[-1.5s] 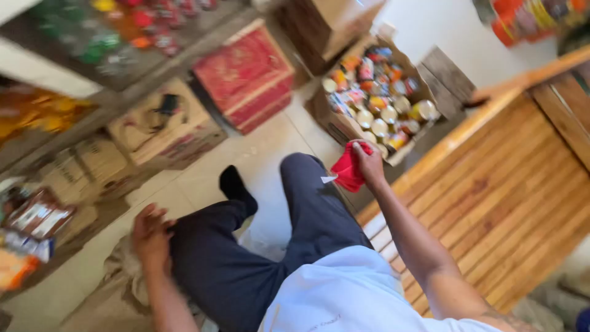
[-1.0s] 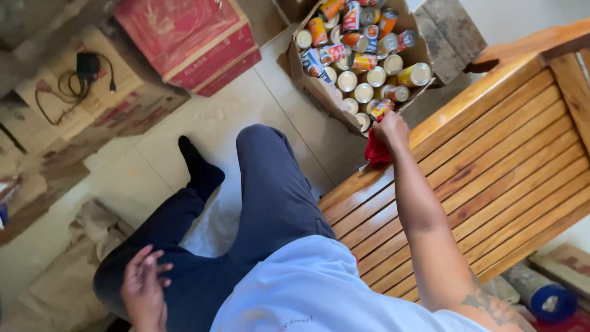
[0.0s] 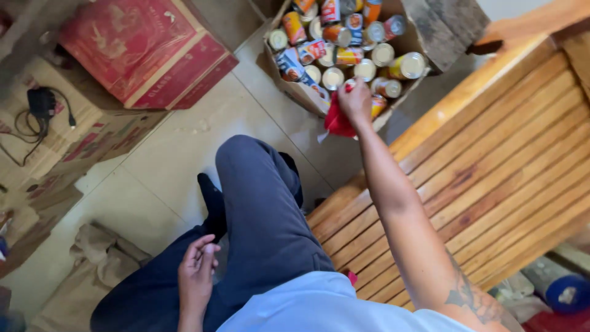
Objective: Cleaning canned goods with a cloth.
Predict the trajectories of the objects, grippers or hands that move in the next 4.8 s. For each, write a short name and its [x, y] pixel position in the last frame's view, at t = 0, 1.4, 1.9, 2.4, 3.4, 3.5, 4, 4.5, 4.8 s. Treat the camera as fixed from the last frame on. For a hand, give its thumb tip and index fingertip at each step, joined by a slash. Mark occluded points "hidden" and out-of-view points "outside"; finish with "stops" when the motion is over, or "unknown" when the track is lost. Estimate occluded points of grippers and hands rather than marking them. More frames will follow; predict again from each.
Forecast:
red cloth: [339, 118] [246, 314] [167, 316] [193, 309] outside outside outside outside outside
yellow-orange pull-tab can: hidden [200, 304] [179, 293] [196, 286] outside outside outside outside outside
left hand: [209, 248]/[212, 239] [221, 307]/[183, 291] [168, 304]/[168, 283] [174, 293]/[188, 266] outside/[7, 269] outside outside outside outside
right hand: [342, 85]/[354, 79] [204, 307]/[203, 280] [135, 297]/[140, 289] [181, 308]/[161, 283] outside outside outside outside outside

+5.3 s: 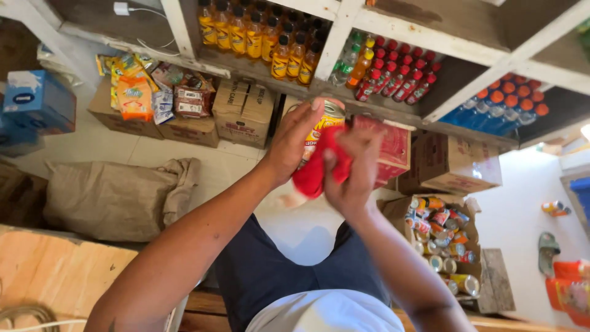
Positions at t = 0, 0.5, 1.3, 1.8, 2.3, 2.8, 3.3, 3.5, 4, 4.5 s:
red cloth: [321, 164] [332, 155] [335, 162] [325, 177] [314, 184] [310, 193] [325, 176] [323, 178] [322, 185] [320, 183]
yellow-orange pull-tab can: [324, 124] [319, 134] [328, 129] [326, 130] [327, 133] [325, 136] [331, 131] [335, 133] [337, 133] [330, 131]
left hand: [318, 98]/[339, 104] [323, 109]/[340, 107] [317, 103]/[340, 113] [315, 96]/[338, 106] [317, 101]/[341, 110] [314, 96]/[343, 113] [331, 105]/[349, 111] [331, 109]/[344, 115] [325, 99]/[338, 125] [327, 105]/[338, 122]
right hand: [326, 151]/[334, 134] [338, 142]/[349, 131] [347, 144]/[354, 133] [322, 166]/[340, 151] [312, 173]/[320, 159] [304, 189]/[299, 173] [326, 167]/[326, 148] [323, 168]/[322, 149] [320, 175]/[319, 158] [320, 172]/[319, 158]

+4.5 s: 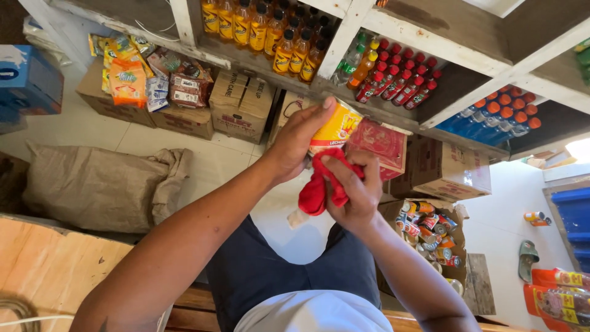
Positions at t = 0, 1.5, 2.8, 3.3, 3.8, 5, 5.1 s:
red cloth: [323, 182] [345, 193] [342, 190] [387, 172] [374, 190] [372, 193] [368, 191]
yellow-orange pull-tab can: [336, 128] [341, 145] [353, 143] [348, 145] [346, 146] [349, 137] [347, 136]
left hand: [334, 100]/[344, 119] [350, 155]/[359, 124] [348, 154]/[367, 122] [360, 157]/[364, 124] [358, 154]/[363, 125] [359, 132]/[369, 119] [359, 134]/[369, 118]
right hand: [324, 171]/[323, 156] [341, 174]/[350, 160] [340, 164]/[345, 157] [394, 150]/[404, 144] [367, 169]/[382, 149] [362, 172]/[363, 166] [358, 168]/[361, 164]

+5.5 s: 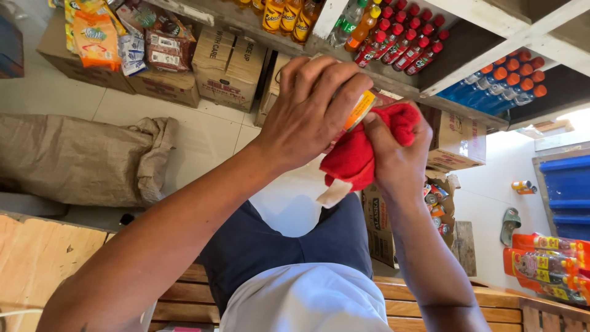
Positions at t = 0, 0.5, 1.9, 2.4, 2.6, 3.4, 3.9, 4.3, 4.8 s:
red cloth: [366, 148] [385, 133] [392, 151] [377, 153] [376, 155] [380, 150] [380, 146] [380, 142] [378, 138]
yellow-orange pull-tab can: [348, 103] [343, 114] [351, 124] [356, 121] [353, 118] [351, 116] stops
left hand: [356, 105]/[368, 77] [358, 152]/[379, 86] [365, 139]/[387, 100] [375, 129]/[382, 83] [374, 129]/[379, 95] [370, 121]/[379, 95] [359, 115]/[376, 90] [360, 114]/[373, 93] [353, 113]/[367, 97]
right hand: [371, 117]/[375, 123] [385, 117]/[394, 103] [403, 144]/[410, 129] [375, 142]/[385, 136] [371, 145]/[382, 142] [377, 130]/[389, 125] [376, 130]/[393, 118] [375, 122]/[381, 114] [375, 120]/[379, 118]

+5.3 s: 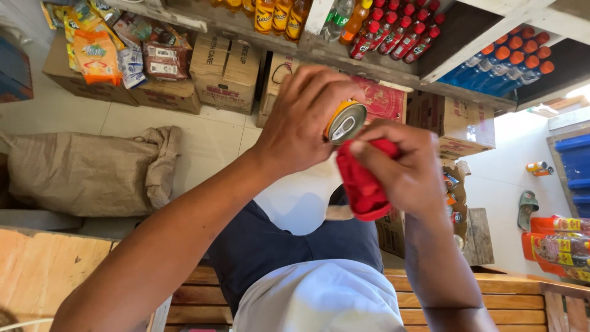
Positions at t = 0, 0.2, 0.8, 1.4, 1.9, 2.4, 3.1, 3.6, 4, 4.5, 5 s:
red cloth: [365, 177] [382, 175] [387, 160] [368, 143] [365, 133] [350, 123] [345, 150] [398, 116] [392, 136] [351, 160] [355, 163]
yellow-orange pull-tab can: [343, 120] [344, 124] [342, 122] [338, 112] [332, 106] [325, 103] [321, 106] [331, 151] [333, 176] [333, 125] [334, 128]
left hand: [361, 133]/[359, 94] [360, 138]/[365, 100] [355, 128]/[360, 96] [341, 110]/[357, 84] [342, 107]/[353, 79] [325, 119]/[341, 86] [322, 109]/[348, 83] [322, 164]/[340, 130] [325, 195]/[328, 175] [329, 145]/[341, 102] [323, 136]/[345, 103]
right hand: [356, 150]/[354, 151] [386, 147]/[385, 146] [398, 136]/[411, 127] [366, 126]/[375, 116] [360, 116]/[368, 107] [344, 116]/[351, 104] [343, 122]/[343, 112] [344, 144]/[350, 149] [345, 171]/[351, 167] [347, 147]/[348, 140] [343, 149]/[349, 145]

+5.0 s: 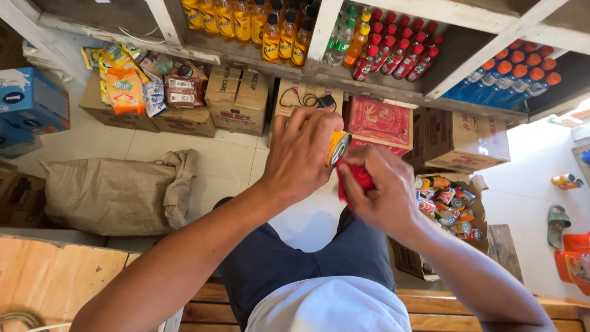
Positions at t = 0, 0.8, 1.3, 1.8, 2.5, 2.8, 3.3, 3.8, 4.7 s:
red cloth: [354, 179] [366, 184] [365, 184] [369, 177] [403, 167] [401, 179] [370, 168] [363, 178] [361, 176]
yellow-orange pull-tab can: [335, 147] [330, 141] [329, 143] [329, 141] [346, 158] [347, 157] [346, 151] [346, 145] [339, 140]
left hand: [326, 154]/[342, 124] [337, 139]/[352, 128] [340, 136]/[356, 128] [342, 137]/[355, 126] [360, 168]/[349, 136] [359, 165]/[348, 134] [359, 165]/[353, 127] [342, 157]/[352, 126] [343, 149]/[347, 119]
right hand: [342, 166]/[348, 162] [357, 164]/[362, 151] [354, 169]/[362, 156] [360, 150]/[377, 144] [421, 146]/[420, 132] [405, 166]/[413, 149] [356, 158]/[355, 147] [346, 168]/[348, 159] [356, 159]/[360, 150]

